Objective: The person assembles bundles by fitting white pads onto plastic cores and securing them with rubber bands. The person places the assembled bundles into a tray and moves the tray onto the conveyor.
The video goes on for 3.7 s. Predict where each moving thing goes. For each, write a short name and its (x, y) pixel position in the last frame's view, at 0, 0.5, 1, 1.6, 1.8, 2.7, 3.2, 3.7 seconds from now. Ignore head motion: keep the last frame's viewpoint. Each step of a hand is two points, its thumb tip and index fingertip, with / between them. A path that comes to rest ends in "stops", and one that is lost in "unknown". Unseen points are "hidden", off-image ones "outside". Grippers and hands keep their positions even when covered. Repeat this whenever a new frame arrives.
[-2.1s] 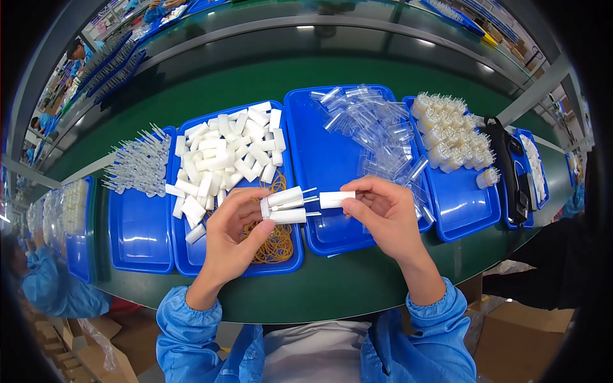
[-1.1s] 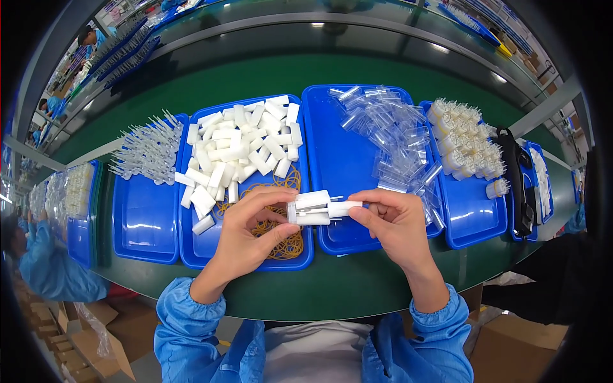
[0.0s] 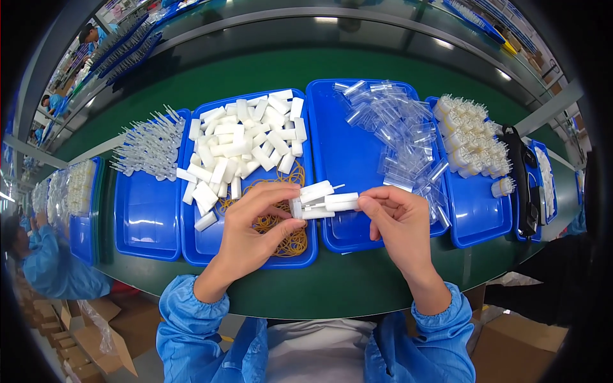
pronged plastic core with white pads: (313, 201) (315, 203) (319, 207) (316, 207) (318, 212) (282, 198) (285, 202) (291, 204)
white foam pad: (342, 202) (338, 206) (328, 211) (318, 213) (320, 217) hidden hidden hidden
clear plastic sleeve: hidden hidden hidden hidden hidden hidden (375, 210) (336, 210)
left hand: (300, 223)/(301, 193) (302, 222)/(303, 193) (303, 226)/(305, 196) (300, 225)/(300, 194) (303, 226)/(303, 197) (275, 197)/(282, 179) (292, 212)/(290, 183) (295, 219)/(299, 191)
right hand: (359, 202)/(356, 199) (355, 209)/(352, 196) (348, 212)/(344, 202) (343, 220)/(339, 201) (344, 220)/(339, 205) (394, 220)/(397, 213) (365, 224)/(365, 211) (345, 214)/(344, 196)

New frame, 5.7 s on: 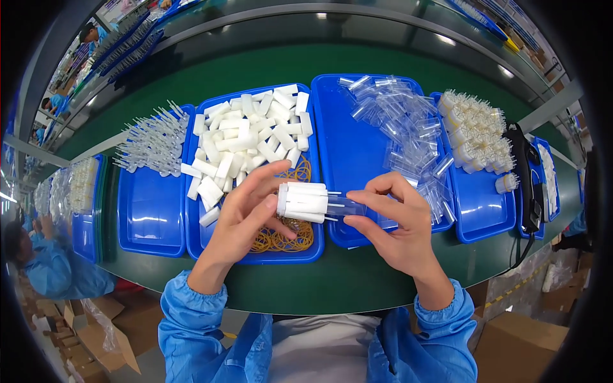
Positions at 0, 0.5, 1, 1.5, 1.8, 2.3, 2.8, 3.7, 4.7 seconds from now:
pronged plastic core with white pads: (304, 202) (322, 215) (303, 205) (298, 203) (305, 205) (307, 207) (303, 209) (302, 206) (310, 204)
clear plastic sleeve: (343, 207) (324, 221) hidden hidden hidden hidden hidden hidden hidden
clear plastic sleeve: hidden hidden hidden (392, 211) (359, 203) (349, 206) (344, 212) (336, 212) (314, 206)
left hand: (276, 198)/(284, 161) (300, 215)/(315, 191) (289, 200)/(297, 184) (297, 210)/(299, 184) (304, 219)/(306, 194) (308, 221)/(309, 195) (310, 225)/(312, 202) (304, 220)/(308, 197) (284, 197)/(302, 187)
right hand: (348, 221)/(350, 196) (336, 236)/(334, 211) (403, 202)/(407, 195) (368, 207)/(366, 183) (362, 204)/(364, 192) (353, 208)/(356, 195) (344, 217)/(352, 201) (342, 225)/(347, 200) (377, 201)/(381, 183)

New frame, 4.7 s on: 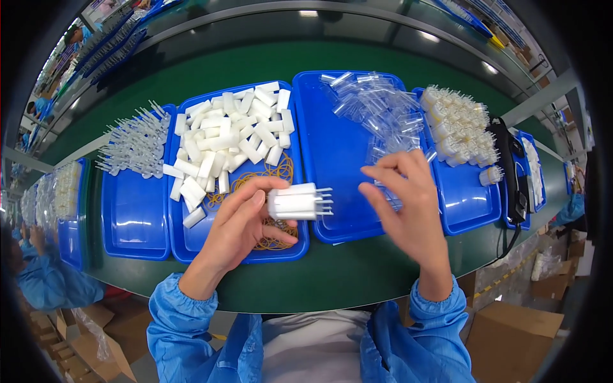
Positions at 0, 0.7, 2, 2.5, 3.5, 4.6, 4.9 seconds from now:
pronged plastic core with white pads: (294, 202) (287, 203) (290, 205) (286, 206) (292, 203) (309, 215) (301, 202)
clear plastic sleeve: hidden (364, 180) (333, 202) (326, 206) (329, 206) (312, 218) hidden
left hand: (268, 196)/(285, 185) (280, 200)/(285, 185) (293, 223)/(295, 194) (287, 221)/(291, 197) (263, 197)/(278, 174) (288, 216)/(304, 195) (276, 200)/(294, 185)
right hand: (361, 196)/(365, 179) (370, 191)/(371, 183) (339, 210)/(333, 191) (335, 215)/(330, 194) (337, 217)/(341, 196) (325, 231)/(326, 209) (336, 212)/(341, 187)

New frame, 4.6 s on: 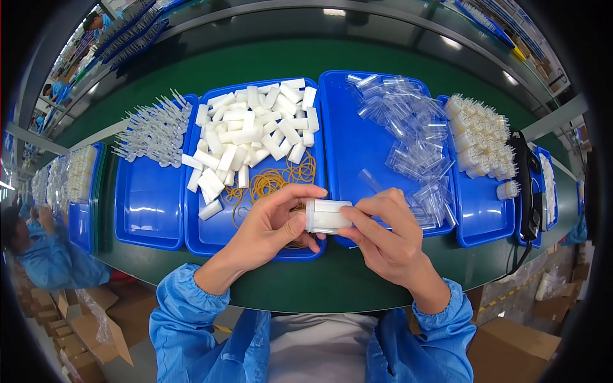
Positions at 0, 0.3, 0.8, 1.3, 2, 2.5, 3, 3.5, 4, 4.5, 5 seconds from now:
pronged plastic core with white pads: (329, 216) (321, 203) (295, 190) (303, 203) (304, 204) (301, 200) (305, 201) (305, 206) (307, 208) (305, 207) (319, 210)
clear plastic sleeve: (370, 180) (370, 180) (360, 180) (355, 209) (359, 212) (358, 204) (356, 202) (348, 210) (349, 207) (342, 212) (339, 217)
left hand: (308, 216)/(325, 196) (296, 199)/(316, 184) (292, 192)/(297, 173) (307, 211)/(308, 187) (308, 216)/(311, 190) (307, 214)/(308, 188) (310, 217)/(311, 191) (313, 222)/(314, 199) (314, 223)/(316, 202) (308, 220)/(316, 193) (294, 208)/(309, 179)
right hand: (343, 233)/(346, 212) (356, 215)/(364, 191) (369, 193)/(374, 182) (363, 213)/(359, 197) (359, 215)/(360, 202) (365, 203)/(359, 193) (362, 204)/(356, 192) (351, 216)/(348, 199) (353, 209)/(348, 196) (347, 222)/(346, 199) (347, 231)/(349, 205)

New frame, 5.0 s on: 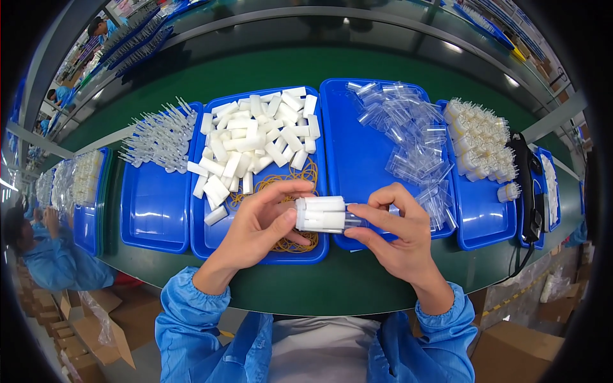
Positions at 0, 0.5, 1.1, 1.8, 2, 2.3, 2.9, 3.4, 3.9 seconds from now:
pronged plastic core with white pads: (321, 214) (316, 208) (307, 205) (309, 205) (305, 207) (306, 207) (308, 216) stops
clear plastic sleeve: (340, 220) (320, 213) hidden hidden hidden hidden hidden hidden hidden
clear plastic sleeve: hidden hidden hidden (416, 168) (373, 202) (364, 205) (348, 217) (345, 216) (340, 218)
left hand: (297, 212)/(311, 184) (284, 194)/(308, 187) (297, 200)/(307, 186) (302, 209)/(311, 189) (308, 215)/(312, 190) (312, 222)/(313, 195) (316, 231)/(318, 207) stops
right hand: (348, 234)/(350, 209) (387, 201)/(393, 182) (431, 175)/(428, 158) (413, 180)/(416, 162) (375, 208)/(377, 192) (368, 209)/(367, 195) (353, 222)/(352, 208) (351, 221)/(351, 205) (346, 227)/(344, 204)

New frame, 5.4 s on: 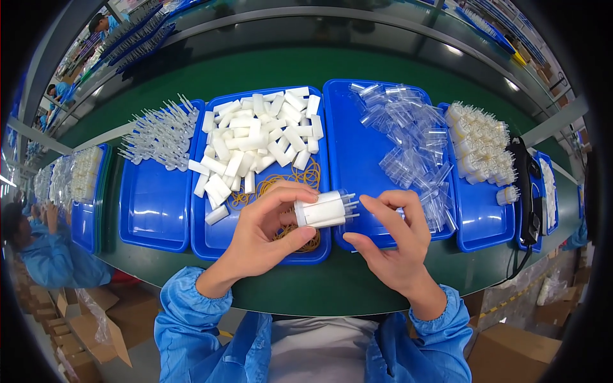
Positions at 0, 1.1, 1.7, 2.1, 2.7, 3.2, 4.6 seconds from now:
pronged plastic core with white pads: (321, 211) (326, 227) (324, 229) (320, 230) (304, 218) (230, 148) (300, 202)
yellow rubber band: hidden hidden hidden hidden hidden (314, 196) (352, 205)
left hand: (315, 232)/(317, 191) (315, 222)/(326, 188) (325, 234)/(333, 199) (329, 250)/(334, 208) (295, 211)/(305, 191) (209, 143)/(230, 131) (297, 191)/(307, 185)
right hand: (342, 239)/(362, 203) (327, 253)/(346, 205) (327, 251)/(336, 213) (321, 264)/(343, 206) (320, 232)/(332, 198) (332, 200)/(324, 195) (355, 217)/(353, 183)

